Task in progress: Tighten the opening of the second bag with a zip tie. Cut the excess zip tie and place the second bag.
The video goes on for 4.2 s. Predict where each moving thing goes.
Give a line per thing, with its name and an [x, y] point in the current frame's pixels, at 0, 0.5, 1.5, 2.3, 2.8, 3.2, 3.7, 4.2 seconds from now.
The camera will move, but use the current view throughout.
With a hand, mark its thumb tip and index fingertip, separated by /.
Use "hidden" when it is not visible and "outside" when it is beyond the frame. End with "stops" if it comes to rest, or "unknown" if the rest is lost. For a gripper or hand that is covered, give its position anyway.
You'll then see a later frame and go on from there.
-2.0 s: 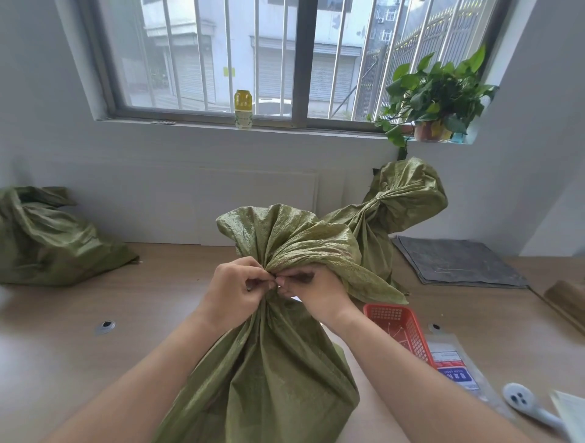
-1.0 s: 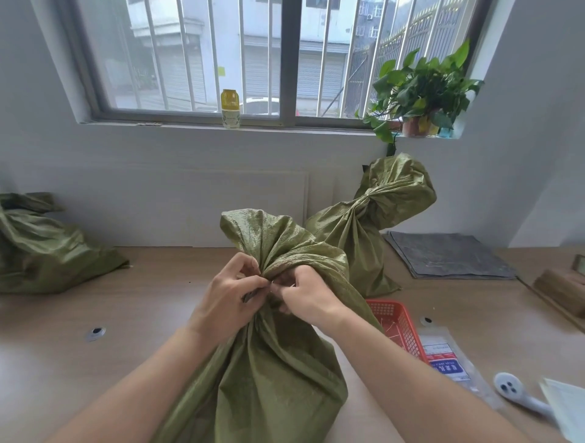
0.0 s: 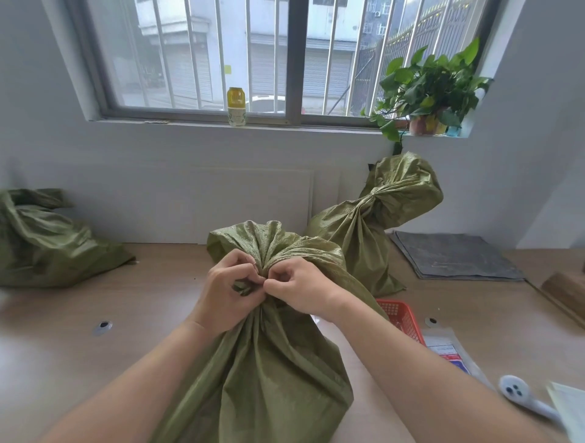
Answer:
green woven sack: [263, 347] [261, 352] [253, 354] [242, 353] stops
white zip tie: [263, 282] [262, 282] [245, 258] stops
left hand: [264, 287]/[258, 287] [260, 284]/[251, 284] [244, 291]/[236, 266] [247, 277]/[249, 260] [349, 317]/[347, 297] [427, 379]/[415, 357] [430, 424]/[419, 409] outside/[411, 436]
right hand: [265, 282]/[278, 294] [267, 283]/[275, 295] [269, 294]/[272, 306] [272, 287]/[282, 275] [358, 320]/[360, 307] [435, 387]/[421, 376] outside outside

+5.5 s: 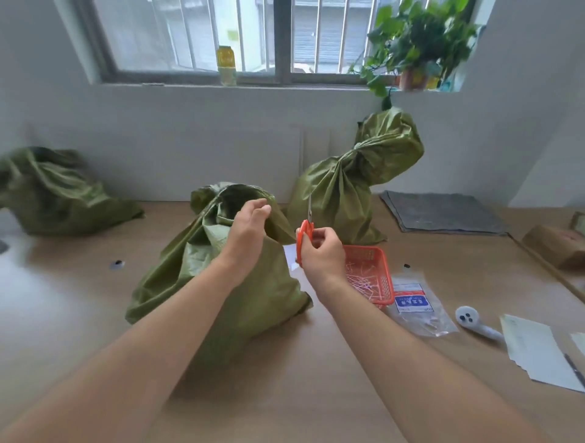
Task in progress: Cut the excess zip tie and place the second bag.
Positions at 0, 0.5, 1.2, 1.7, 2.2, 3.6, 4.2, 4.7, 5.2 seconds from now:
green woven sack: [219, 274] [223, 285] [227, 274] [206, 244] [214, 244] [217, 254] [218, 260] [222, 267] [222, 267]
white zip tie: [220, 191] [220, 191] [222, 188] [215, 183] [223, 180] [206, 175] [207, 174] [210, 168] [214, 164]
orange-handled scissors: [306, 233] [230, 202] [258, 182] [232, 188] [244, 190] [223, 185] [223, 185] [226, 190] [239, 185]
left hand: [267, 204]/[270, 198] [183, 174]/[199, 176] [228, 189]/[228, 187] [203, 166]/[204, 165] [223, 184]/[223, 183] [211, 172]/[208, 174] [211, 172]/[210, 173] [213, 170]/[212, 171] [218, 164]/[216, 167]
right hand: [299, 223]/[304, 237] [238, 199]/[246, 213] [260, 188]/[266, 197] [236, 203]/[243, 199] [249, 205]/[255, 201] [228, 199]/[233, 195] [229, 199]/[233, 195] [235, 201]/[237, 200] [242, 197]/[247, 198]

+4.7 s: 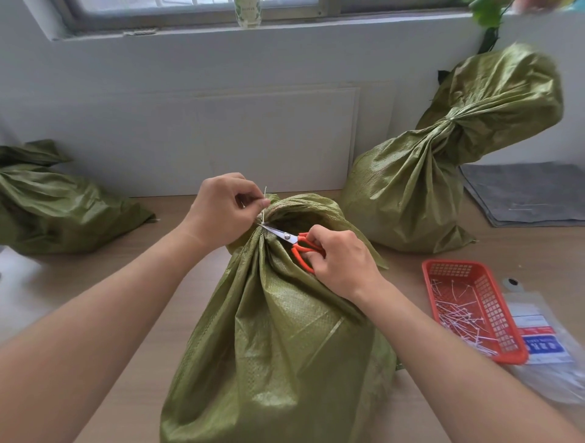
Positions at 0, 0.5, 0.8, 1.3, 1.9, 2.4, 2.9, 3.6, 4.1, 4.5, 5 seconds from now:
white zip tie: [265, 203] [277, 202] [317, 233] [448, 301] [527, 318] hidden hidden hidden hidden hidden hidden
orange-handled scissors: [299, 243] [323, 239] [359, 257] [475, 325] [571, 359] [540, 399] [531, 436] hidden hidden hidden hidden
left hand: [267, 200]/[264, 202] [280, 196]/[276, 200] [321, 225]/[314, 229] [443, 292]/[441, 291] [506, 309]/[513, 322] [495, 310]/[494, 316] [475, 325]/[472, 327] [496, 320]/[473, 322] [433, 312]/[408, 304] [236, 308]/[255, 318] [182, 283]/[203, 284]
right hand: [306, 249]/[309, 246] [323, 248]/[329, 246] [355, 267]/[357, 265] [463, 347]/[472, 330] [560, 373]/[578, 374] [541, 414]/[543, 408] [534, 442]/[531, 439] [539, 376]/[522, 385] [517, 348]/[521, 381] [387, 322]/[380, 362] [288, 285]/[297, 271]

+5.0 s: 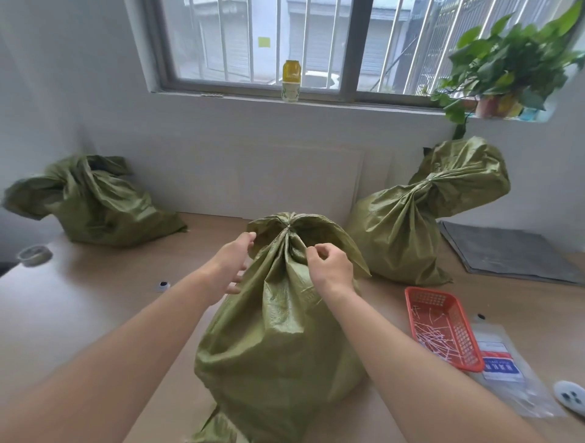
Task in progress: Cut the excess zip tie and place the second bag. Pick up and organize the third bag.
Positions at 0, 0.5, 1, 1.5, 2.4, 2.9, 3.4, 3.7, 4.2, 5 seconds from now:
green woven sack: [279, 333] [283, 331] [269, 291] [290, 214] [305, 216] stops
left hand: [251, 232]/[255, 243] [254, 286]/[246, 274] [241, 231]/[242, 230] [268, 155]/[269, 156] [275, 175]/[280, 174] [213, 169]/[219, 167] [37, 176]/[57, 177] outside/[0, 190] outside [18, 177]/[28, 186]
right hand: [309, 246]/[313, 246] [286, 275]/[300, 271] [287, 222]/[286, 224] [305, 166]/[305, 163] [312, 180]/[309, 174] [263, 173]/[259, 173] [99, 175]/[111, 178] [62, 192]/[55, 190] [47, 194]/[59, 197] [65, 169]/[72, 168]

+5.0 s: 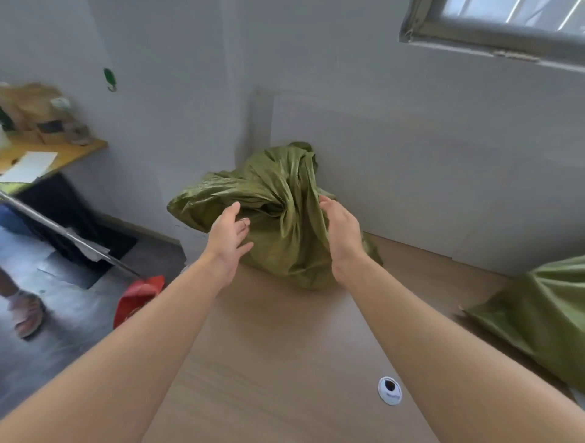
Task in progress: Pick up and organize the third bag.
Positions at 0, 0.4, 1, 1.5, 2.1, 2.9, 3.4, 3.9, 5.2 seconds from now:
green woven sack: [279, 219] [282, 223] [303, 237] [407, 335] outside outside outside outside outside
left hand: [238, 205]/[235, 211] [264, 178]/[277, 184] [334, 173]/[336, 161] unknown
right hand: [320, 204]/[317, 195] [292, 197]/[308, 196] [402, 219]/[419, 195] unknown

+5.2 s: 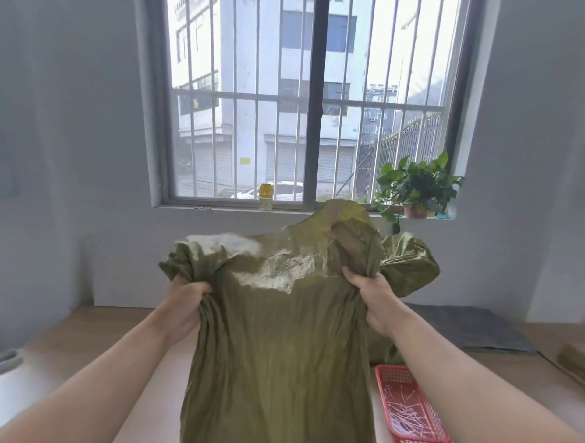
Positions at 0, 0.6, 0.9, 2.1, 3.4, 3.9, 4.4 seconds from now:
green woven sack: [282, 333] [284, 339] [284, 321] [280, 315] [292, 314] [294, 328] [294, 367]
left hand: [212, 291]/[224, 276] [247, 300]/[251, 291] [235, 291]/[235, 275] [262, 292]/[267, 275] [296, 281]/[300, 275] [308, 313]/[314, 291] [298, 316]/[299, 295]
right hand: [340, 268]/[338, 270] [313, 294]/[317, 288] [330, 265]/[330, 257] [295, 298]/[292, 283] [274, 268]/[291, 254] [290, 271]/[289, 259] [269, 308]/[286, 289]

